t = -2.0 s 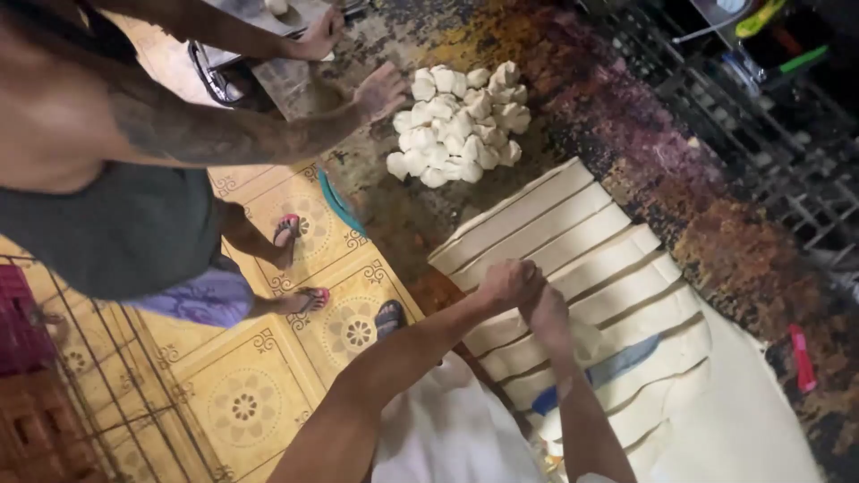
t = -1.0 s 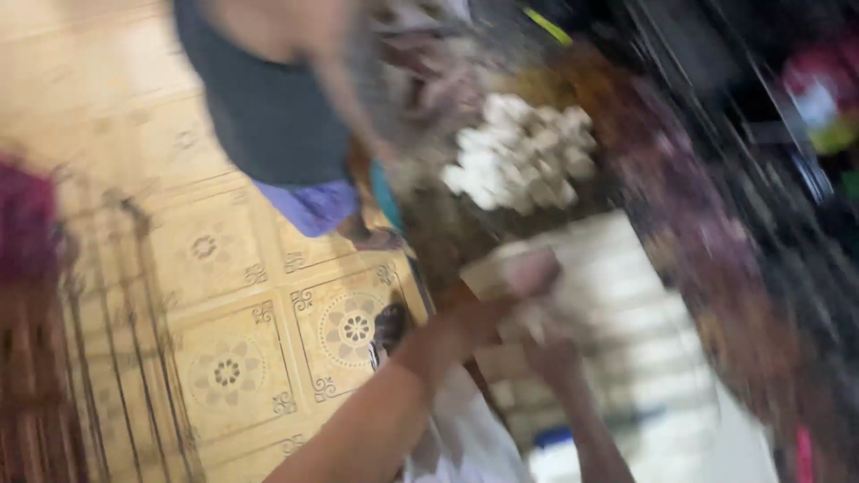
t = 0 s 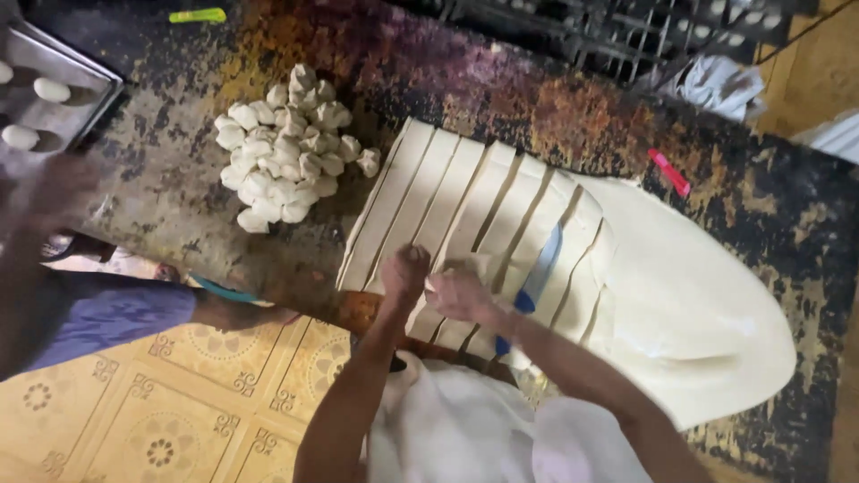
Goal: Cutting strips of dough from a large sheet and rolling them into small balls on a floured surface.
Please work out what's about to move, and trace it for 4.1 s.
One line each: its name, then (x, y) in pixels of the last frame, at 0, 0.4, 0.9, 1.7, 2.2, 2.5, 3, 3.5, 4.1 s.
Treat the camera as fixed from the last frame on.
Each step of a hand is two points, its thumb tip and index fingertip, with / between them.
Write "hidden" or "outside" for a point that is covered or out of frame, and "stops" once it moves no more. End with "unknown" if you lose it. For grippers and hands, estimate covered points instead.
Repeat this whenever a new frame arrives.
dough strip: (454, 271) (462, 281) (425, 284) (413, 304) (406, 271) (407, 288) (408, 280) (370, 358) (460, 305)
left hand: (421, 246)/(415, 254) (404, 290)/(400, 271) (429, 281)/(424, 259) (390, 258)/(389, 274) (395, 253)/(407, 259) (416, 276)/(413, 259) (405, 257)/(402, 272) (375, 228)/(354, 221) (505, 186)/(495, 170)
right hand: (427, 295)/(441, 297) (401, 291)/(389, 256) (422, 300)/(429, 287) (409, 292)/(411, 289) (408, 293)/(397, 272) (405, 308)/(412, 292) (417, 291)/(409, 267) (363, 371)/(368, 353) (453, 315)/(464, 297)

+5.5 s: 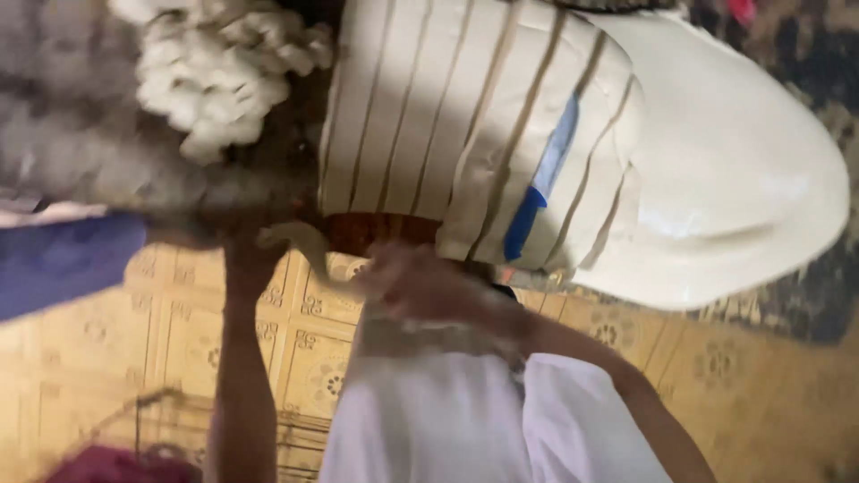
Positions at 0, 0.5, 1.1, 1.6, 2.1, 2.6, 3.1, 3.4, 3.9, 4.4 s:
dough strip: (322, 262) (447, 219) (431, 207) (413, 219) (433, 196) (420, 208) (434, 184) (431, 199) (447, 184) (440, 199)
left hand: (293, 239)/(271, 212) (340, 273)/(342, 255) (320, 240)/(329, 240) (287, 214)/(213, 179) (335, 226)/(342, 235) (299, 197)/(236, 174) (350, 208)/(346, 210) (335, 196)/(338, 206) (388, 221)/(383, 204) (351, 185)/(353, 193)
right hand: (371, 305)/(359, 293) (362, 275)/(349, 238) (350, 272)/(351, 250) (297, 235)/(323, 213) (360, 273)/(341, 240) (320, 235)/(336, 232) (382, 244)/(362, 228) (363, 255)/(367, 238) (395, 233)/(364, 211) (368, 246)/(377, 231)

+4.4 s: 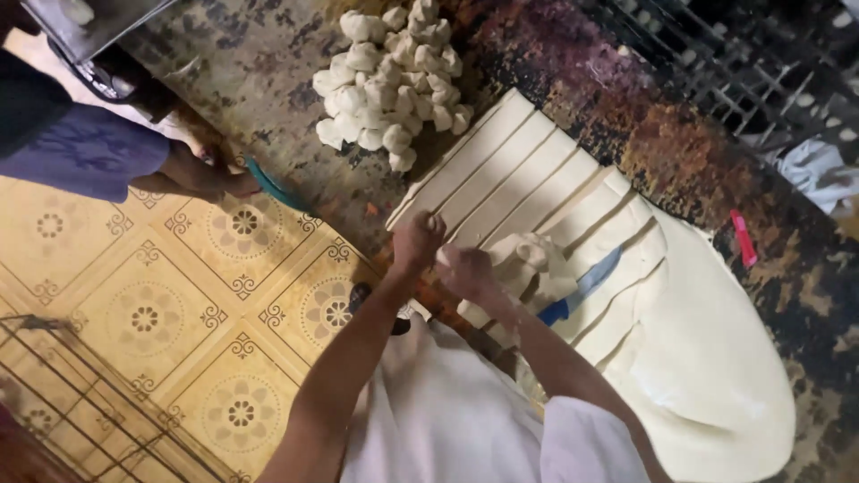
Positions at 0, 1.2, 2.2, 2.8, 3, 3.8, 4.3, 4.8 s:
dough strip: (521, 258) (527, 260) (532, 276) (523, 266) (511, 264) (516, 266) (514, 260) (473, 249)
left hand: (441, 216)/(433, 225) (435, 217)/(429, 218) (479, 254)/(472, 248) (459, 221)/(441, 181) (460, 248)/(462, 232) (465, 248)/(464, 244) (466, 202)/(452, 195) (458, 220)/(454, 233)
right hand: (436, 266)/(446, 260) (441, 260)/(447, 254) (468, 267)/(476, 235) (454, 232)/(462, 211) (474, 262)/(484, 243) (459, 284)/(468, 236) (460, 256)/(464, 242) (451, 251)/(468, 245)

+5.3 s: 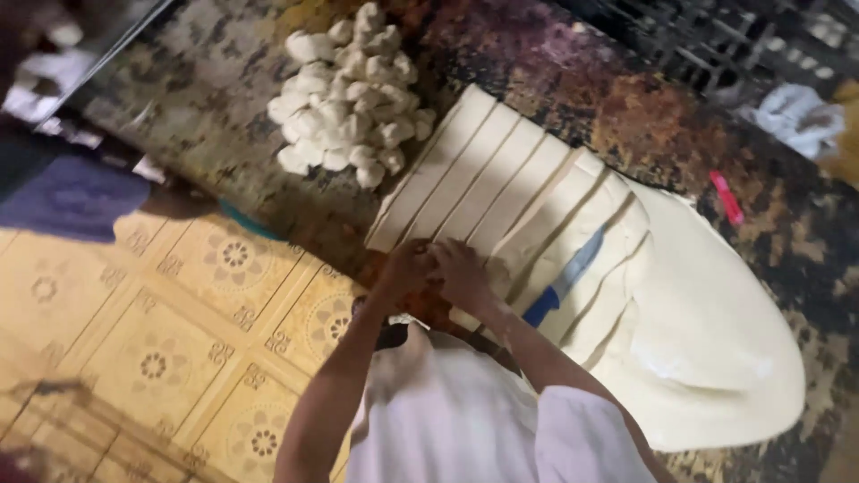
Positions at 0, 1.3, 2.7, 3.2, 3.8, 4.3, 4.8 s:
blue-handled knife: (564, 279) (564, 279) (564, 279) (564, 279) (564, 279) (578, 271) (643, 288)
dough strip: (483, 272) (452, 234) (441, 257) (429, 272) (407, 226) hidden hidden
dough strip: (540, 221) (540, 221) (540, 221) (540, 221) (540, 221) (540, 221) (576, 219)
left hand: (438, 245)/(429, 238) (405, 207)/(384, 164) (424, 241)/(429, 238) (425, 246)/(420, 255) (375, 186)/(368, 163) (504, 274)/(497, 275) (607, 171)/(601, 150)
right hand: (437, 281)/(430, 249) (424, 242)/(435, 196) (443, 272)/(439, 249) (419, 285)/(429, 265) (429, 248)/(447, 253) (533, 304)/(578, 279) (639, 313)/(658, 296)

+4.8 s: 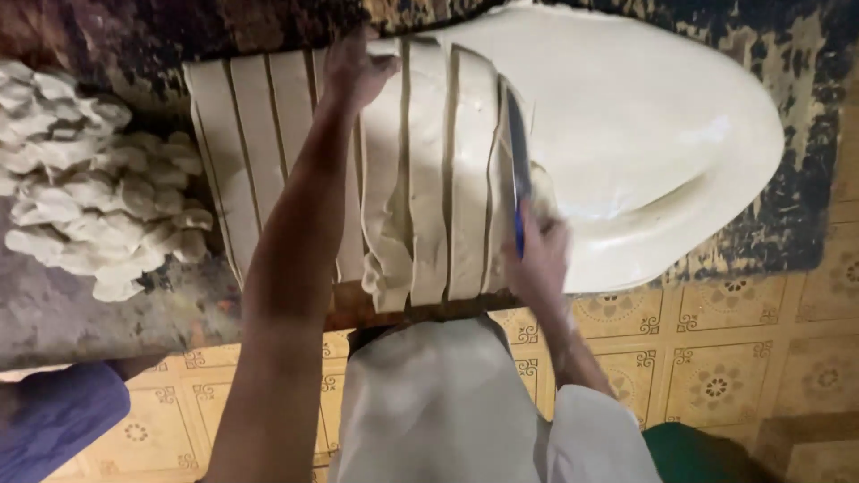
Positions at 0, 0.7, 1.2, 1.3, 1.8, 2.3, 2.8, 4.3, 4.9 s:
blue-handled knife: (518, 174) (508, 207) stops
dough strip: (385, 168) (273, 316) (264, 354) (263, 344) (292, 297) (263, 328) (287, 309) (306, 281) (310, 281)
small dough ball: hidden hidden hidden hidden hidden (88, 393) outside hidden hidden
small dough ball: hidden hidden hidden hidden hidden hidden (220, 365) (143, 319) (143, 319)
left hand: (398, 59)/(376, 35) (156, 365)/(153, 343) (206, 379)/(194, 368) (199, 387)/(177, 375) (184, 384)/(195, 377) (149, 388)/(68, 405) (205, 371)/(211, 363) (179, 356)/(184, 367) (230, 345)/(237, 335)
right hand: (512, 228)/(527, 187) (344, 307)/(374, 263) (301, 338)/(289, 304) (299, 315)/(272, 274) (242, 392)/(233, 369) (162, 417)/(157, 396) (225, 402)/(184, 381) (251, 376)/(251, 371) (255, 371)/(233, 362)

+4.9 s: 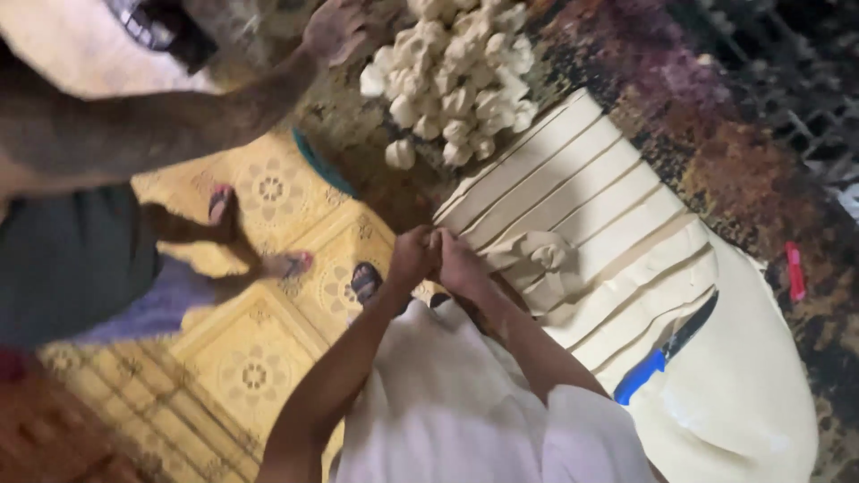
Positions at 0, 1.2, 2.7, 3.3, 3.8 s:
dough strip: (530, 258) (535, 268) (541, 270) (540, 279) (543, 281)
left hand: (441, 233)/(439, 231) (437, 222)/(428, 229) (460, 203)/(451, 208) (464, 249)/(473, 247) (486, 261)/(483, 257)
right hand: (437, 264)/(431, 243) (441, 258)/(446, 260) (455, 267)/(455, 264) (477, 285)/(483, 263) (468, 270)/(479, 254)

